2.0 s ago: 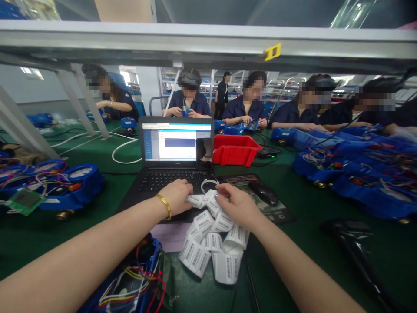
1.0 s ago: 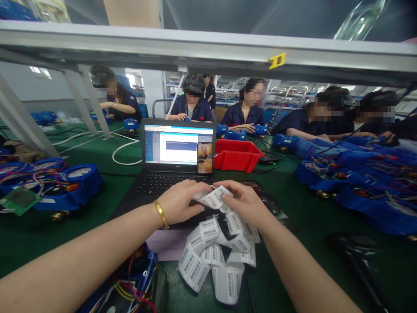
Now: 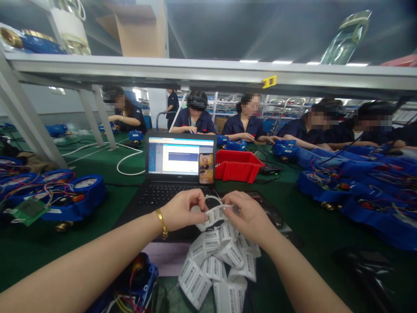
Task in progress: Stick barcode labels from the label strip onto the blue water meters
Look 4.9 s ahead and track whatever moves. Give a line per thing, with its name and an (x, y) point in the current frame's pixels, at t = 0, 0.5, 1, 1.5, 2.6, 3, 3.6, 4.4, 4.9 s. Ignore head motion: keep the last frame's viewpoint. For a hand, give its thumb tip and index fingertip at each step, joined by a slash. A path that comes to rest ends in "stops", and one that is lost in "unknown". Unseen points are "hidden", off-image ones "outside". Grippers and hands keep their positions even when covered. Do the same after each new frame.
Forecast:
white barcode label strip: (218, 252) (220, 246) (218, 254) (221, 251) (221, 251) (218, 255) (215, 259) (229, 271) (229, 271)
blue water meter with wires: (127, 289) (127, 289) (127, 289) (127, 289) (127, 289) (127, 289) (127, 289) (127, 289) outside
single barcode label: hidden hidden hidden hidden hidden hidden hidden (212, 219) (205, 239)
left hand: (208, 219)/(202, 211) (200, 211)/(198, 206) (206, 219)/(207, 209) (201, 204)/(198, 193) (203, 206)/(203, 195) (208, 208)/(213, 205) (211, 212)/(212, 209) (162, 225)/(176, 206) outside/(182, 278)
right hand: (228, 208)/(227, 209) (245, 197)/(246, 202) (222, 211)/(214, 204) (236, 207)/(229, 206) (226, 208)/(221, 204) (219, 212)/(211, 211) (214, 217)/(207, 220) (219, 213)/(219, 215) (214, 232)/(208, 232)

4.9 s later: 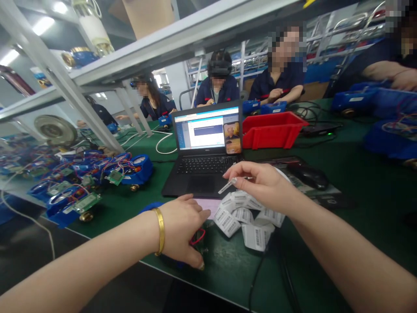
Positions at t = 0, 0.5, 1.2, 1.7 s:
blue water meter with wires: (176, 237) (176, 230) (176, 228) (176, 227)
single barcode label: (227, 186) (216, 200) (194, 231) (194, 228)
left hand: (201, 270)/(213, 215) (169, 204)/(164, 180) (174, 200)/(166, 180) (174, 200)/(164, 181)
right hand: (233, 180)/(230, 182) (221, 195)/(219, 196) (198, 221)/(199, 224) (198, 218)/(199, 221)

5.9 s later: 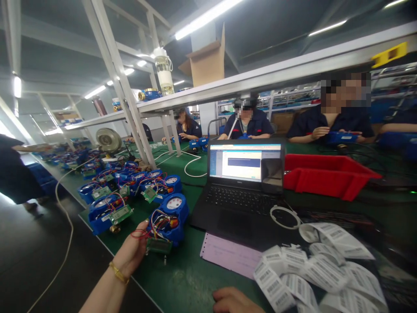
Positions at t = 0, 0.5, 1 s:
blue water meter with wires: (167, 222) (166, 213) (173, 212)
left hand: (152, 223)/(156, 221) (154, 218)/(153, 210) (160, 211)/(164, 210)

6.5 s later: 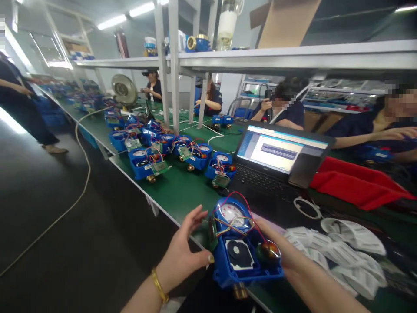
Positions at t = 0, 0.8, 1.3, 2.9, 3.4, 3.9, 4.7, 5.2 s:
white barcode label strip: (339, 254) (339, 254) (339, 254) (339, 254) (327, 242) (334, 244) (334, 242) (330, 241)
blue water meter with wires: (241, 245) (228, 227) (218, 227) (206, 205) (211, 195) stops
left hand: (215, 258)/(201, 210) (193, 228)/(181, 199) (229, 210)/(192, 170) unknown
right hand: (246, 222)/(236, 232) (232, 205)/(230, 214) (229, 211)/(225, 213) (308, 235)/(280, 222) (416, 258)/(391, 249) outside/(397, 254) (411, 258)/(389, 251) (411, 257)/(390, 251)

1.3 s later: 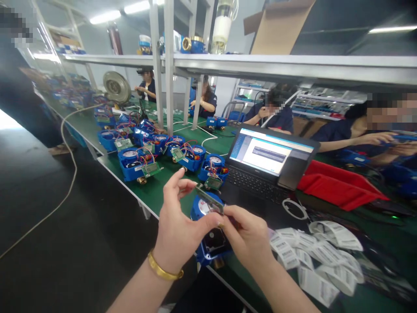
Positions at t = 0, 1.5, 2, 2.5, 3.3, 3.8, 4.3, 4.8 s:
white barcode label strip: (319, 256) (319, 256) (312, 243) (317, 245) (317, 243) (314, 241) (311, 242) (327, 246)
blue water meter with wires: (210, 230) (199, 208) (205, 197) stops
right hand: (220, 214)/(216, 217) (295, 238)/(269, 225) (390, 256)/(369, 248) (397, 261)/(374, 253) (386, 257)/(367, 251) (386, 256)/(368, 250) (371, 261)/(358, 251) (389, 259)/(373, 254)

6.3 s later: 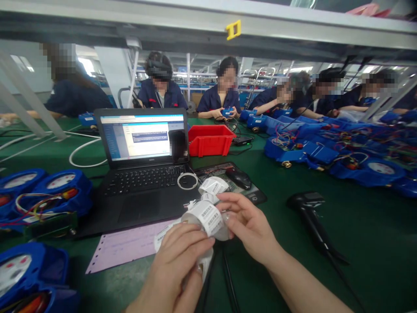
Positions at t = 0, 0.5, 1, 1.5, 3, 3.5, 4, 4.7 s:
white barcode label strip: (203, 219) (201, 231) (199, 228) (196, 227) hidden (197, 236) stops
blue water meter with wires: (31, 281) (31, 281) (31, 281) (31, 281) (31, 281) (31, 281) outside outside
single barcode label: hidden hidden hidden hidden (231, 200) (225, 206) (187, 213) (98, 231)
left hand: (192, 267)/(217, 247) (181, 250)/(187, 217) (187, 254)/(188, 212) (194, 270)/(206, 234) unknown
right hand: (223, 215)/(218, 201) (220, 233)/(210, 208) (218, 227)/(213, 207) (221, 221)/(219, 205) (232, 198)/(231, 199) (227, 208)/(227, 204) unknown

